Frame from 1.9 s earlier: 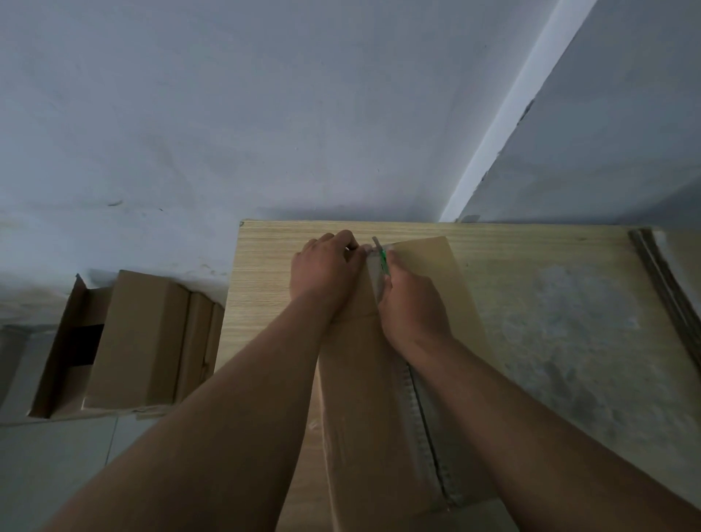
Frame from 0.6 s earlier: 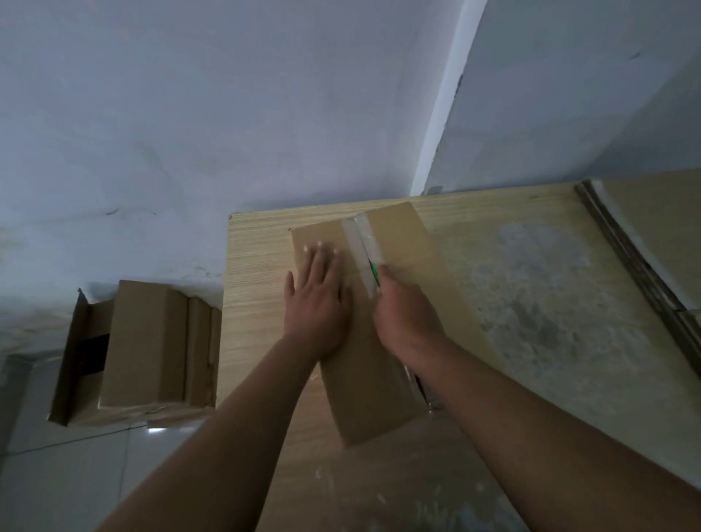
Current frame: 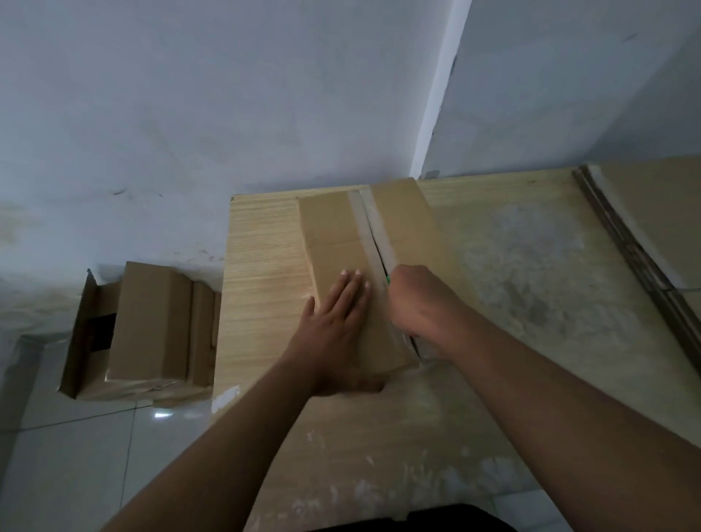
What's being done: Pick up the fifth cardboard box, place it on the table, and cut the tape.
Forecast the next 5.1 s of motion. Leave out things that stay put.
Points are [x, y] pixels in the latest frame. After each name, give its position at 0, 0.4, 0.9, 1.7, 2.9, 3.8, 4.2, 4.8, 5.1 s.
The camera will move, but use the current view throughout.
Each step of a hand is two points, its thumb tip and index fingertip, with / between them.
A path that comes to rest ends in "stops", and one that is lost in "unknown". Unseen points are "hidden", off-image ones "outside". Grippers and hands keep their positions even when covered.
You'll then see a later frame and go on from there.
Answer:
brown cardboard box: [381, 276] [389, 249] [394, 249] [396, 250] [391, 245] [397, 244] [393, 245] [388, 250] [386, 247]
green utility knife: [389, 281] [431, 323] [443, 339] [458, 334] [434, 313] [482, 301] [447, 265] [462, 281] [449, 334]
left hand: [389, 383]/[367, 281] [394, 332]/[369, 244] [403, 335]/[416, 268] [383, 313]/[410, 264] [379, 314]/[398, 260] [380, 318]/[403, 262] [381, 309]/[405, 266] [411, 304]/[375, 237] [421, 286]/[375, 234]
right hand: [403, 294]/[401, 292] [453, 349]/[440, 318] [457, 366]/[452, 317] [461, 339]/[465, 361] [450, 322]/[449, 336] [492, 303]/[503, 327] [450, 268]/[437, 290] [468, 287]/[459, 307] [458, 361]/[455, 321]

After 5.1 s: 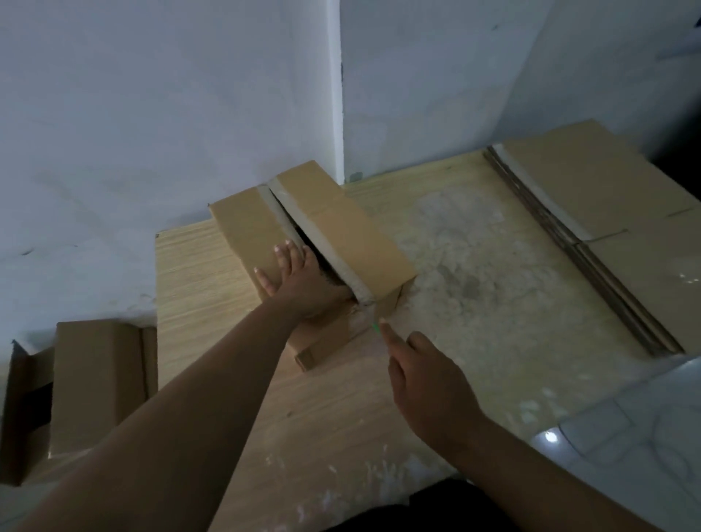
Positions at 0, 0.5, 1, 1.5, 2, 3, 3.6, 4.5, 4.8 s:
brown cardboard box: [313, 255] [312, 256] [311, 258] [309, 261] [357, 279] [349, 292] [339, 264] stops
green utility knife: [378, 327] [371, 325] [434, 326] [398, 276] [404, 234] [427, 220] [451, 275] [456, 269] [422, 220]
left hand: [353, 286]/[302, 244] [355, 287]/[304, 242] [352, 284]/[303, 241] [341, 262]/[337, 261] [365, 316]/[355, 294] [421, 335]/[397, 278] [376, 316]/[370, 257] [369, 310]/[365, 255] [355, 326]/[347, 287]
right hand: [390, 351]/[382, 313] [384, 337]/[377, 304] [449, 341]/[439, 309] [404, 288]/[406, 264] [409, 249]/[412, 223] [425, 233]/[411, 240] [450, 277]/[428, 273] [450, 266]/[441, 272] [418, 229]/[404, 227]

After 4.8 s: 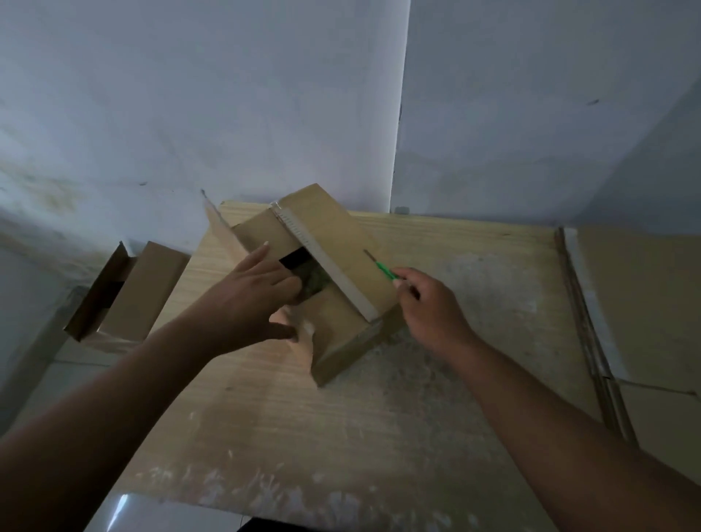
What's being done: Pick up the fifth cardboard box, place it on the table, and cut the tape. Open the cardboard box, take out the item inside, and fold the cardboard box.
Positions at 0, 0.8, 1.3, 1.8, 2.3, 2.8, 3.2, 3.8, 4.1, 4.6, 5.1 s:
brown cardboard box: [307, 280] [302, 280] [311, 274] [312, 272] [311, 275] [296, 268] [312, 265] [313, 283] [309, 288] [286, 311] [282, 319]
green utility knife: [388, 272] [392, 325] [391, 342] [399, 333] [482, 367] [483, 372] stops
left hand: [292, 340]/[297, 303] [350, 319]/[316, 309] [381, 293]/[358, 293] [380, 290]/[355, 290] [376, 288]/[356, 292] [371, 319]/[350, 253] [355, 349]/[345, 261] [346, 368]/[349, 333] [333, 373]/[333, 353] [291, 302]/[274, 267] [235, 277]/[237, 229]
right hand: [397, 280]/[390, 272] [403, 349]/[405, 309] [405, 365]/[400, 327] [418, 344]/[406, 314] [474, 376]/[491, 353] [417, 250]/[408, 270] [434, 331]/[425, 332] [387, 313]/[407, 296] [371, 327]/[395, 300] [356, 339]/[375, 290] [331, 328]/[338, 278]

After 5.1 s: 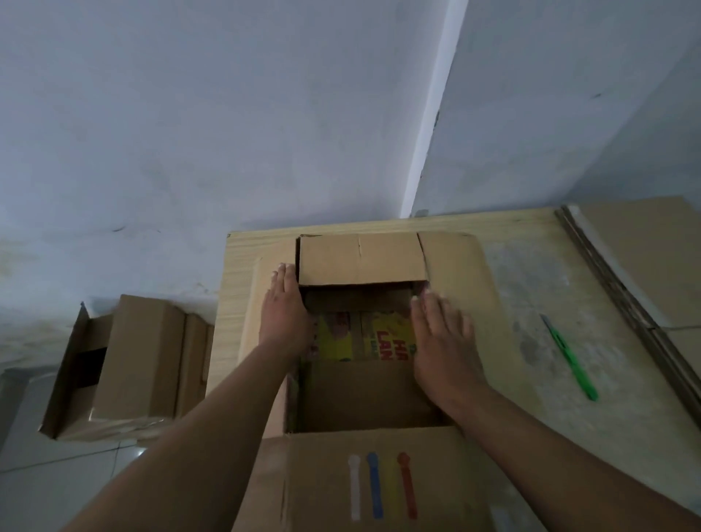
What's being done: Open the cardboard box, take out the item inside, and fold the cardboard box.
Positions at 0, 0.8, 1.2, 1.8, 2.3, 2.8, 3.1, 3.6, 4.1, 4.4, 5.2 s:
brown cardboard box: [367, 349] [363, 340] [364, 338] [375, 343] [397, 309] [378, 336] [372, 343] [413, 313] [433, 327] [429, 333] [419, 328]
left hand: [292, 315]/[283, 262] [293, 311]/[285, 258] [295, 314]/[286, 258] [316, 301]/[313, 273] [344, 367]/[334, 324] [353, 371]/[363, 374] [341, 234]/[335, 219] [434, 251]/[384, 222] [423, 251]/[376, 221] [448, 202]/[412, 223] [386, 231]/[385, 233]
right hand: [424, 345]/[422, 293] [379, 250]/[377, 234] [385, 235]/[381, 226] [504, 360]/[495, 353] [511, 260]/[496, 244] [407, 269]/[395, 240] [403, 251]/[405, 242] [502, 275]/[484, 289] [515, 236]/[475, 218] [453, 259]/[437, 213] [485, 282]/[483, 288]

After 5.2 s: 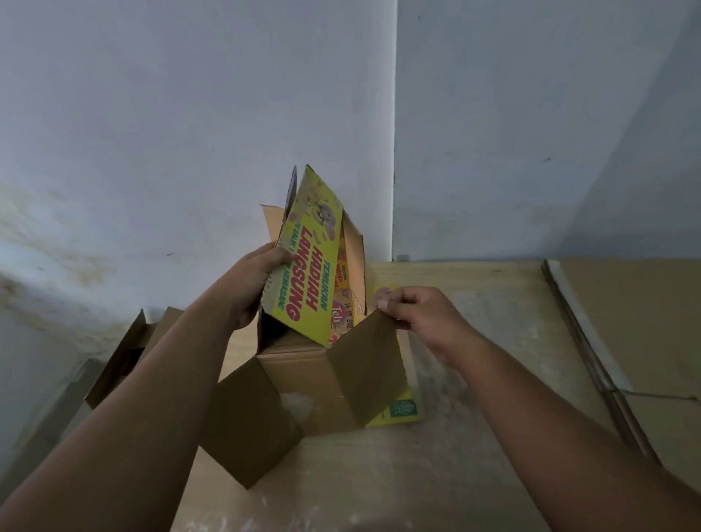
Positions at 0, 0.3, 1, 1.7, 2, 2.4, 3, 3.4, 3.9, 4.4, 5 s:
brown cardboard box: [314, 335] [316, 330] [328, 388] [331, 389] [328, 389] [331, 387] [330, 390] [332, 391] [332, 388] [333, 379] [333, 379]
left hand: [291, 255]/[299, 258] [298, 245]/[305, 245] [335, 384]/[305, 350] [305, 416]/[288, 378] [306, 471]/[284, 422] [318, 487]/[284, 424] [292, 382]/[275, 356] [297, 368]/[276, 341] [303, 355]/[284, 330] [310, 316]/[292, 293] [310, 317]/[292, 294]
right hand: [380, 306]/[382, 312] [383, 346]/[385, 347] [386, 351]/[382, 352] [368, 388]/[375, 358] [368, 389]/[389, 365] [350, 469]/[365, 419] [348, 389]/[363, 359] [336, 336]/[348, 314] [356, 331]/[371, 308] [354, 285]/[367, 270] [357, 279]/[367, 265]

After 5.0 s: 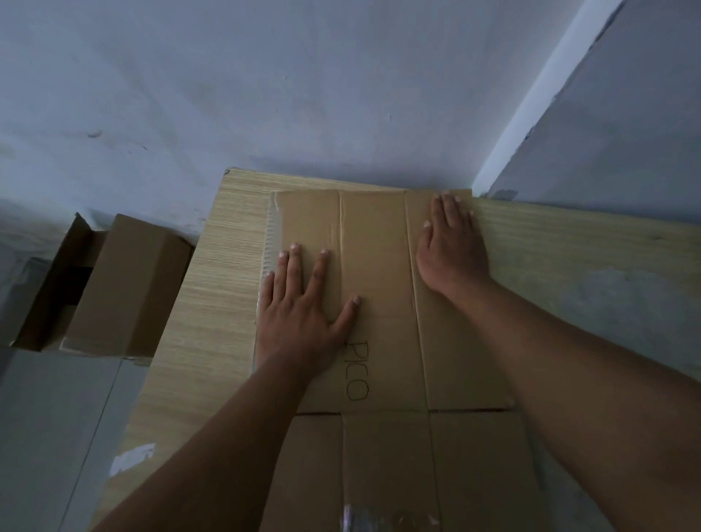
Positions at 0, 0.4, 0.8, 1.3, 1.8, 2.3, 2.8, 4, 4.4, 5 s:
brown cardboard box: [386, 395] [386, 411] [385, 421] [374, 461] [547, 486] outside outside outside outside outside
left hand: [355, 296]/[320, 247] [354, 296]/[320, 247] [316, 417]/[273, 366] [260, 405]/[240, 385] [377, 372]/[357, 335] outside outside outside outside outside
right hand: [428, 225]/[441, 199] [459, 377]/[470, 332] [467, 409]/[488, 368] [486, 403]/[497, 366] outside outside outside outside outside outside

